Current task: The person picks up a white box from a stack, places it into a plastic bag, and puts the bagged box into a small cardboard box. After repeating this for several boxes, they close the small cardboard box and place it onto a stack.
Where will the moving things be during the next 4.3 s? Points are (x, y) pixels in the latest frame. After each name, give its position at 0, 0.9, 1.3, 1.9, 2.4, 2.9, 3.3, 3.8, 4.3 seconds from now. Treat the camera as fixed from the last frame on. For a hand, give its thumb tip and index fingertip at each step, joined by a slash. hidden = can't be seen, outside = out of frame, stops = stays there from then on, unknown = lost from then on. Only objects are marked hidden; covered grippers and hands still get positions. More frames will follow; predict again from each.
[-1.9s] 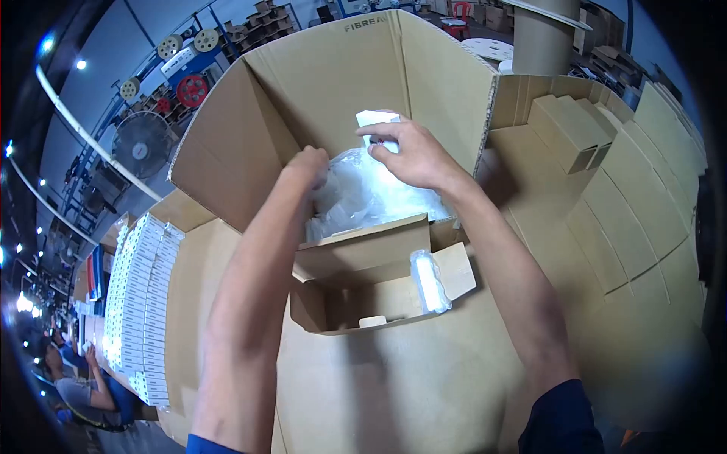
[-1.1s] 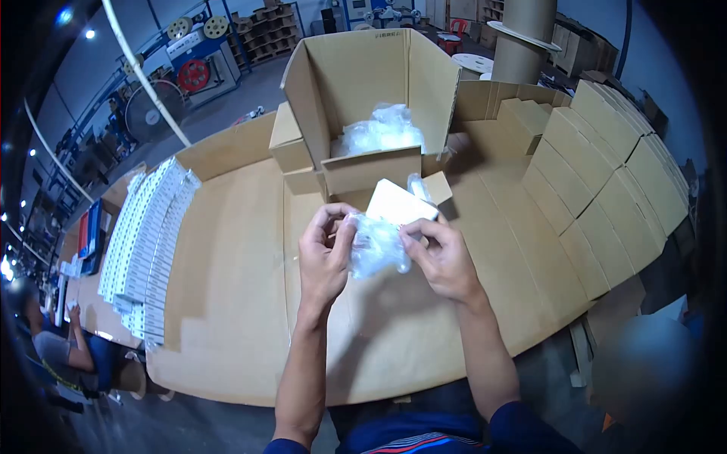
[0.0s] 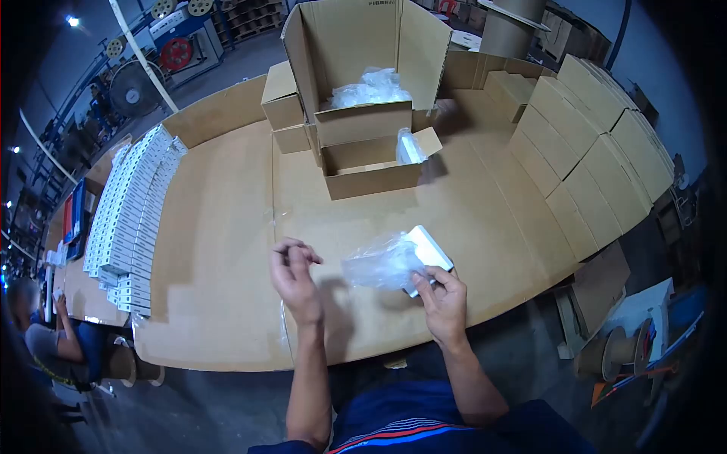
small white box: (425, 255) (411, 261) (413, 260) (386, 266) (395, 260) (387, 273) (362, 270) (358, 273) (374, 283)
clear plastic bag: (383, 263) (385, 283) (380, 293) (387, 303) (388, 303) (383, 313) (366, 304) (362, 300) (368, 288)
left hand: (304, 247)/(306, 241) (364, 292)/(357, 281) (391, 302)/(381, 281) (395, 311)/(382, 282) (378, 301)/(379, 286) (353, 286)/(373, 282) (331, 280)/(355, 267) (324, 277)/(345, 266) (330, 270)/(346, 257)
right hand: (413, 276)/(413, 270) (410, 292)/(411, 279) (410, 298)/(411, 277) (396, 298)/(393, 282) (399, 277)/(397, 257) (396, 277)/(388, 262) (407, 260)/(395, 241) (396, 277)/(393, 276) (405, 266)/(399, 260)

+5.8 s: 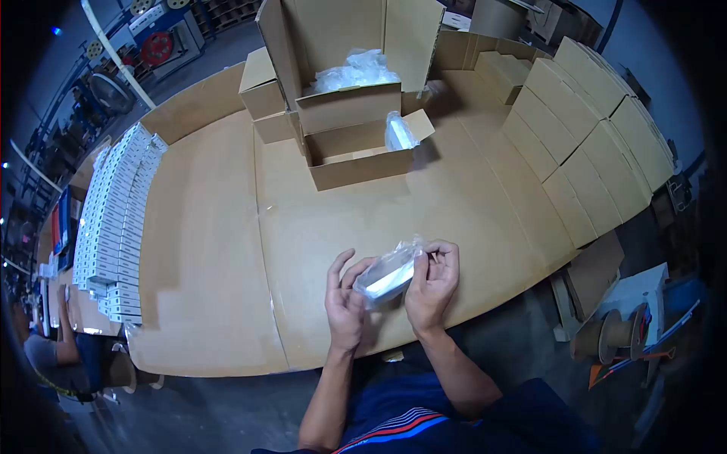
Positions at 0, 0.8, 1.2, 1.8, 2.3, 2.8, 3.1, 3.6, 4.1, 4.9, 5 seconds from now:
small white box: (387, 278) (386, 276) (386, 279) (384, 278) (385, 277) (398, 162) (387, 123) (391, 132) stops
clear plastic bag: (389, 276) (387, 274) (386, 278) (385, 276) (385, 278) (399, 164) (387, 124) (391, 132) stops
left hand: (365, 285)/(355, 253) (363, 261)/(362, 253) (363, 270)/(373, 267) (350, 264)/(360, 273) (380, 285)/(375, 266) (331, 201)/(310, 166) (337, 190)/(316, 158) (343, 194)/(317, 159) (339, 201)/(313, 160) (101, 284)/(86, 272) (101, 287)/(86, 274)
right hand: (421, 252)/(424, 249) (392, 289)/(397, 261) (405, 273)/(397, 269) (395, 292)/(390, 273) (404, 280)/(402, 261) (418, 174)/(423, 160) (397, 135)/(398, 119) (396, 139)/(398, 134) (392, 149)/(411, 129) (109, 258)/(94, 257) (106, 260)/(90, 260)

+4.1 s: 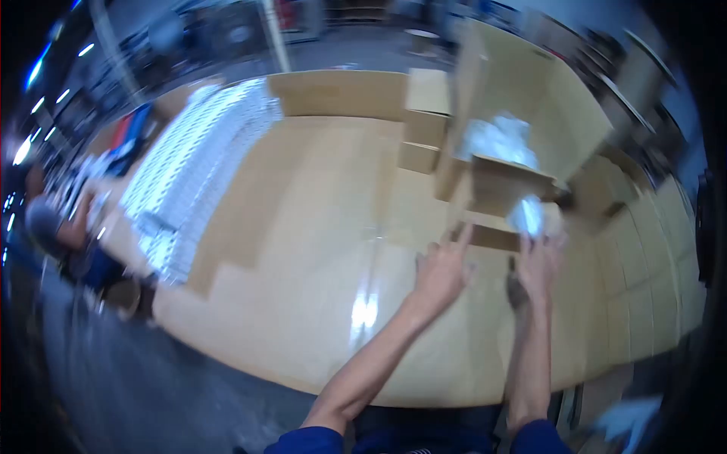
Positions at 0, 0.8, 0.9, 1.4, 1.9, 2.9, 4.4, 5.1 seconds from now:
small white box: hidden (157, 226) (155, 226) (150, 244) (162, 255) (526, 175) (566, 127) (515, 319)
clear plastic bag: hidden hidden hidden hidden hidden hidden (544, 139) (492, 313)
left hand: (469, 268)/(463, 220) (158, 229)/(145, 209) (156, 232)/(143, 210) (149, 257)/(142, 245) (162, 275)/(152, 263) (523, 121)/(517, 121) (538, 116)/(532, 114) (450, 321)/(454, 325)
right hand: (524, 236)/(542, 223) (183, 208)/(162, 198) (176, 208)/(156, 198) (180, 209)/(160, 198) (182, 206)/(157, 191) (531, 187)/(524, 179) (563, 142)/(559, 141) (505, 338)/(500, 335)

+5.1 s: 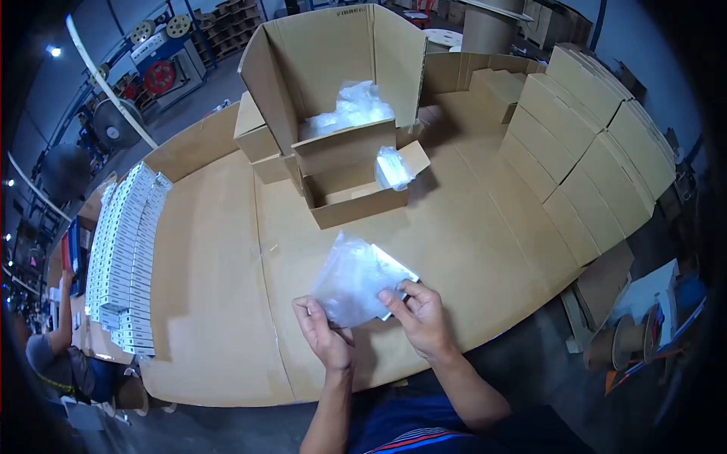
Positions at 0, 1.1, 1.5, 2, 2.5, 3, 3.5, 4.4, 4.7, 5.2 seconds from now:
small white box: (390, 276) (405, 286) (410, 285) (405, 295) (411, 293) (409, 287) (407, 293) (379, 292) (386, 286) (359, 297)
clear plastic bag: (352, 280) (372, 315) (385, 316) (372, 308) (377, 316) (366, 307) (364, 321) (370, 331) (373, 328) (367, 329)
left hand: (308, 303)/(318, 306) (364, 319)/(345, 300) (372, 322)/(367, 316) (363, 314)/(354, 312) (341, 292)/(326, 280) (393, 332)/(368, 298) (387, 340)/(361, 312) (382, 343)/(365, 316) (383, 343)/(366, 317) (382, 340)/(361, 306)
right hand: (378, 299)/(377, 297) (395, 319)/(399, 307) (399, 319)/(401, 308) (395, 326)/(398, 316) (410, 320)/(411, 316) (402, 316)/(402, 315) (409, 323)/(405, 312) (399, 289)/(416, 267) (403, 279)/(417, 257) (380, 286)/(372, 287)

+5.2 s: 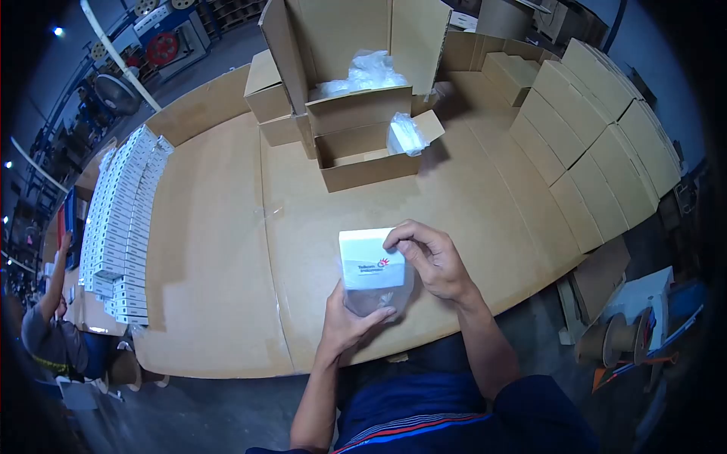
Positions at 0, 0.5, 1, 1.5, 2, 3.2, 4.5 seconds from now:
small white box: (371, 259) (369, 266) (378, 279) (383, 277) (378, 277) (391, 284) (388, 136)
clear plastic bag: (376, 294) (379, 297) (376, 278) (379, 277) (374, 276) (387, 287) (388, 134)
left hand: (392, 306)/(370, 270) (344, 281)/(354, 261) (340, 282)/(351, 255) (367, 284)/(361, 257) (348, 271)/(361, 266) (382, 295)/(370, 274) (345, 202)/(326, 166)
right hand: (397, 246)/(388, 247) (404, 272)/(403, 255) (412, 275)/(412, 272) (394, 288)/(391, 258) (408, 281)/(404, 271) (407, 290)/(404, 271) (392, 145)/(397, 139)

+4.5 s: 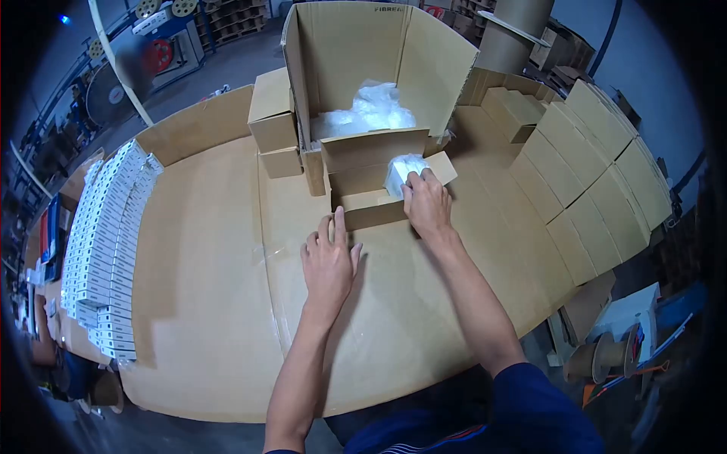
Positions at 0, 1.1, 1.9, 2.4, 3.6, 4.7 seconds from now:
small white box: hidden (84, 313) (92, 324) (134, 322) (431, 84) (423, 224)
clear plastic bag: hidden hidden hidden hidden (378, 102) (393, 277)
left hand: (356, 247)/(338, 210) (91, 318)/(77, 305) (97, 334)/(86, 325) (152, 349)/(140, 343) (371, 94)/(382, 93) (369, 275)/(355, 258)
right hand: (406, 189)/(410, 182) (159, 301)/(145, 294) (111, 288)/(95, 284) (136, 320)/(135, 294) (437, 97)/(426, 88) (425, 244)/(419, 236)

